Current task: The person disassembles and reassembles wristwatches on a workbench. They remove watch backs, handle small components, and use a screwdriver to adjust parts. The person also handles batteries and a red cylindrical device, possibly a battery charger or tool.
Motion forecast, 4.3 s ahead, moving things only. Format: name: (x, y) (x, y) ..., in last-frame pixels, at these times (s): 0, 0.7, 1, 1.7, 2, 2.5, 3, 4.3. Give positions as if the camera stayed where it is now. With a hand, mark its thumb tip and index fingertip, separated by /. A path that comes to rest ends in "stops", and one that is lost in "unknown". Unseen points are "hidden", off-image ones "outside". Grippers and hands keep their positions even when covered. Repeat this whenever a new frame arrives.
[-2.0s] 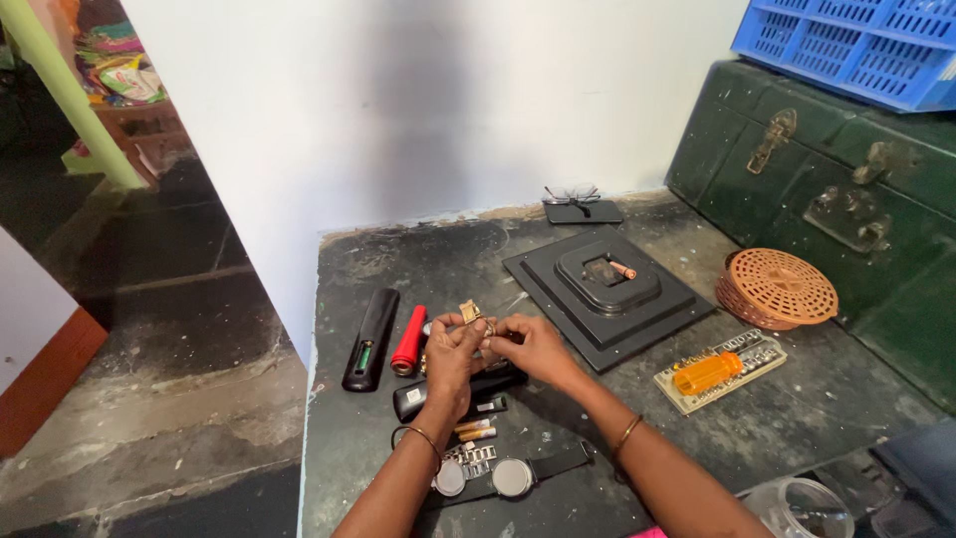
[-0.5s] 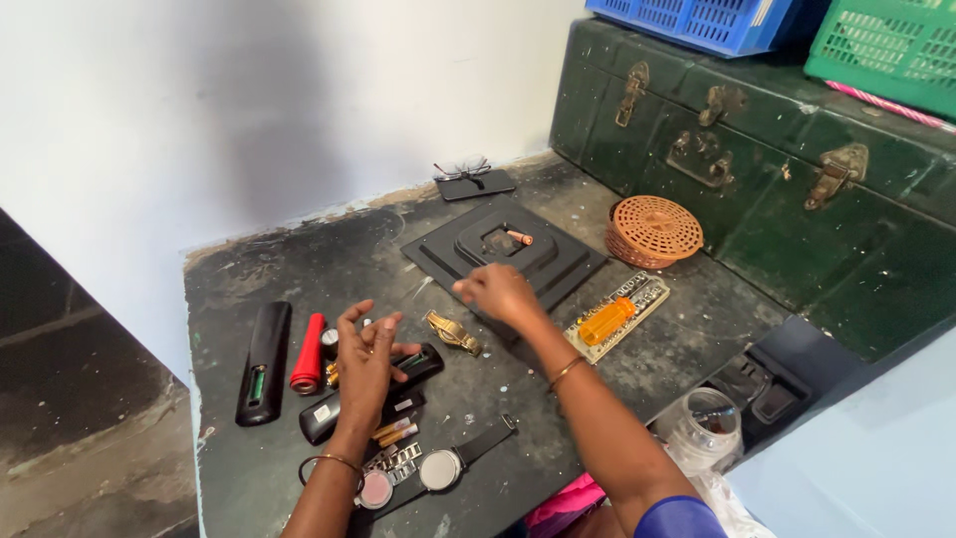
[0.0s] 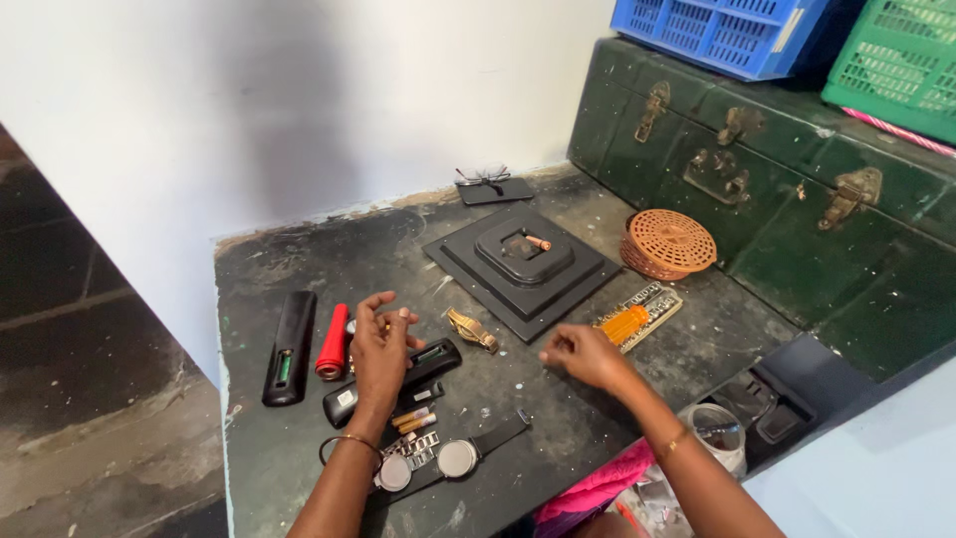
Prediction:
black-strap wristwatch: (457, 459) (457, 459) (457, 459) (457, 459) (457, 459) (459, 467) (491, 459) (514, 376)
larger round watch back: (457, 457) (457, 457) (457, 457) (457, 457) (457, 457) (458, 467) (487, 461) (521, 407)
left hand: (404, 311)/(392, 298) (373, 311)/(361, 298) (349, 311)/(338, 298) (360, 425)/(364, 419) (371, 504)/(357, 468) (469, 512)/(452, 452) (501, 484)/(476, 461) (533, 424)/(517, 402)
right hand: (543, 356)/(553, 354) (529, 371)/(536, 366) (445, 375)/(444, 374) (439, 332)/(442, 331) (439, 328)/(442, 327) (446, 332)/(449, 331) (463, 311)/(463, 308) (509, 340)/(510, 338)

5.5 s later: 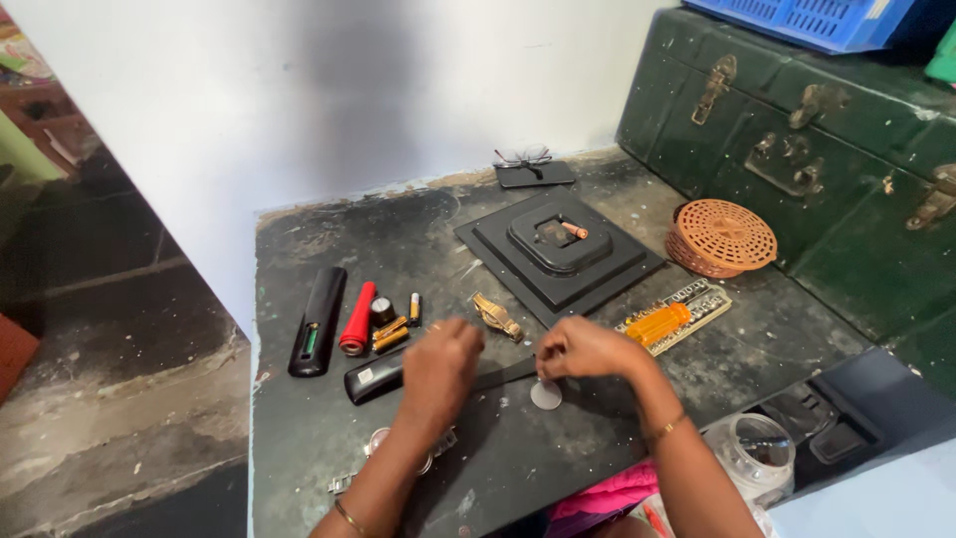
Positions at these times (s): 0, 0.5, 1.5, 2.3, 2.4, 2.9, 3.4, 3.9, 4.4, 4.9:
silver metal-band wristwatch: (427, 457) (427, 457) (410, 460) (417, 478) (417, 475) (424, 395) (428, 332) (411, 325) (409, 328) (405, 334)
smaller round watch back: (405, 457) (405, 457) (409, 460) (414, 477) (413, 474) (421, 394) (426, 332) (407, 325) (404, 328) (400, 334)
left hand: (476, 345)/(475, 345) (419, 308)/(410, 313) (356, 299)/(353, 297) (368, 315)/(365, 314) (372, 315)/(368, 315) (378, 313)/(379, 318) (420, 327)/(425, 325) (399, 327)/(405, 321) (402, 333)/(409, 328) (403, 335)/(409, 329)
right hand: (547, 375)/(543, 371) (542, 380)/(544, 376) (407, 458)/(404, 439) (421, 495)/(398, 454) (419, 496)/(394, 458) (409, 379)/(407, 381) (433, 308)/(431, 313) (421, 337)/(416, 322) (417, 344)/(414, 328) (416, 352)/(407, 334)

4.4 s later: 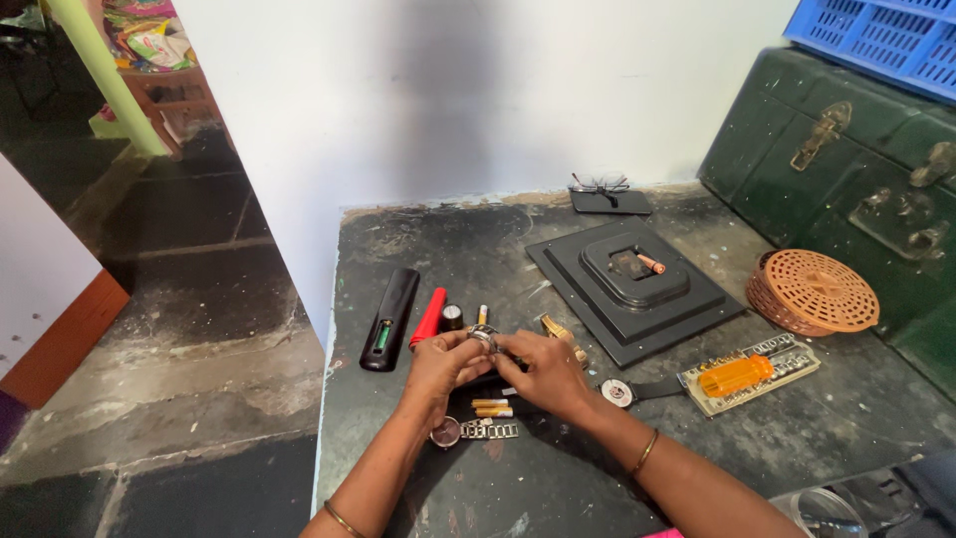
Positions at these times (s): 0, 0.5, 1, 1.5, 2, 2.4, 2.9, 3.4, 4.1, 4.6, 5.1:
silver metal-band wristwatch: (484, 338) (480, 343) (480, 347) (488, 341) (495, 330) (510, 310) (514, 302) (505, 312) (509, 359) (503, 350) (506, 348)
smaller round watch back: (484, 338) (480, 343) (480, 347) (482, 356) (489, 364) (514, 392) (568, 441) stops
left hand: (481, 343)/(487, 338) (481, 344)/(486, 339) (478, 347)/(485, 347) (476, 356)/(494, 340) (478, 331)/(503, 338) (506, 389)/(527, 371) (558, 432)/(562, 411) (514, 357)/(509, 336) (513, 380)/(519, 344) (514, 367)/(504, 342) (509, 365)/(512, 347)
right hand: (497, 356)/(495, 339) (495, 363)/(488, 345) (494, 366)/(486, 347) (504, 350)/(501, 337) (510, 341)/(501, 340) (526, 321)/(517, 318) (529, 314)/(522, 311) (523, 323)/(516, 320) (525, 345)/(521, 344) (546, 323)/(537, 307) (536, 317)/(531, 317)

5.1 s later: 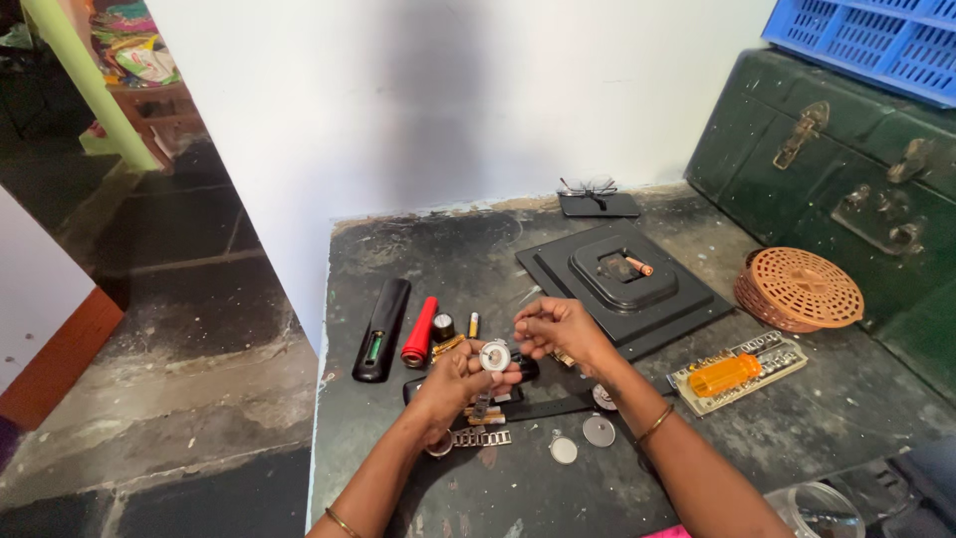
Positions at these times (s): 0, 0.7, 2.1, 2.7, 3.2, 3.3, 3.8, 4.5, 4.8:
left hand: (497, 373)/(500, 354) (496, 373)/(501, 369) (486, 366)/(497, 366) (489, 366)/(497, 365) (493, 360)/(500, 357) (491, 360)/(498, 356) (491, 359)/(494, 351) (489, 355)/(495, 350) (486, 371)/(496, 367)
right hand: (524, 323)/(519, 324) (522, 324)/(515, 315) (505, 350)/(500, 344) (504, 348)/(502, 345) (504, 344)/(499, 341) (504, 342)/(499, 339) (501, 348)/(499, 338) (501, 343)/(496, 334) (511, 325)/(500, 320)

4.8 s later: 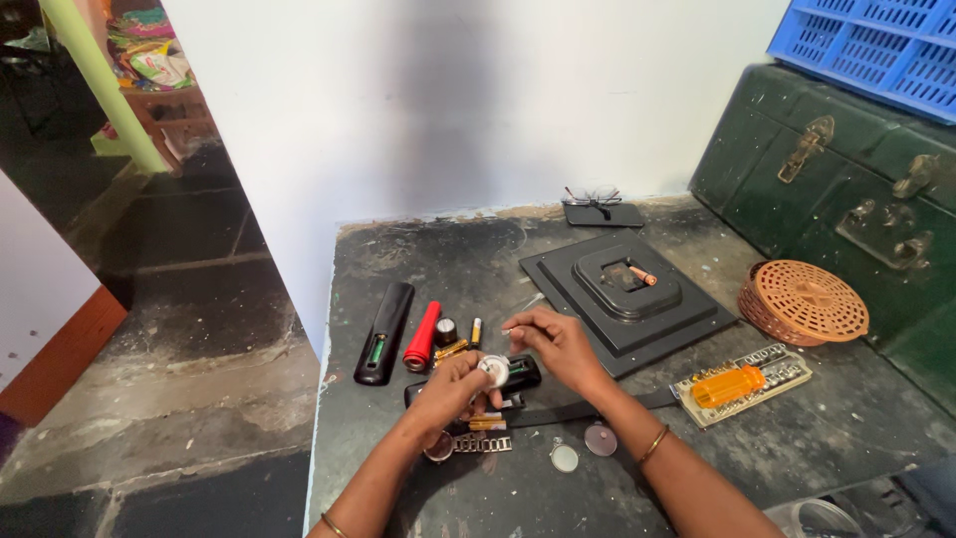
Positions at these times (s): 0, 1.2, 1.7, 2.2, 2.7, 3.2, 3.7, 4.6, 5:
silver metal-band wristwatch: (493, 371) (487, 326) (476, 333) (485, 339) stops
left hand: (491, 377)/(501, 373) (481, 344)/(492, 333) (470, 340)/(482, 332) (476, 347)/(485, 337) stops
right hand: (517, 332)/(506, 327) (507, 345)/(496, 349) (512, 335)/(504, 331) (513, 337)/(505, 331) (508, 344)/(504, 333) (505, 348)/(502, 336) (504, 354)/(501, 339) (515, 334)/(506, 330) (512, 340)/(503, 332)

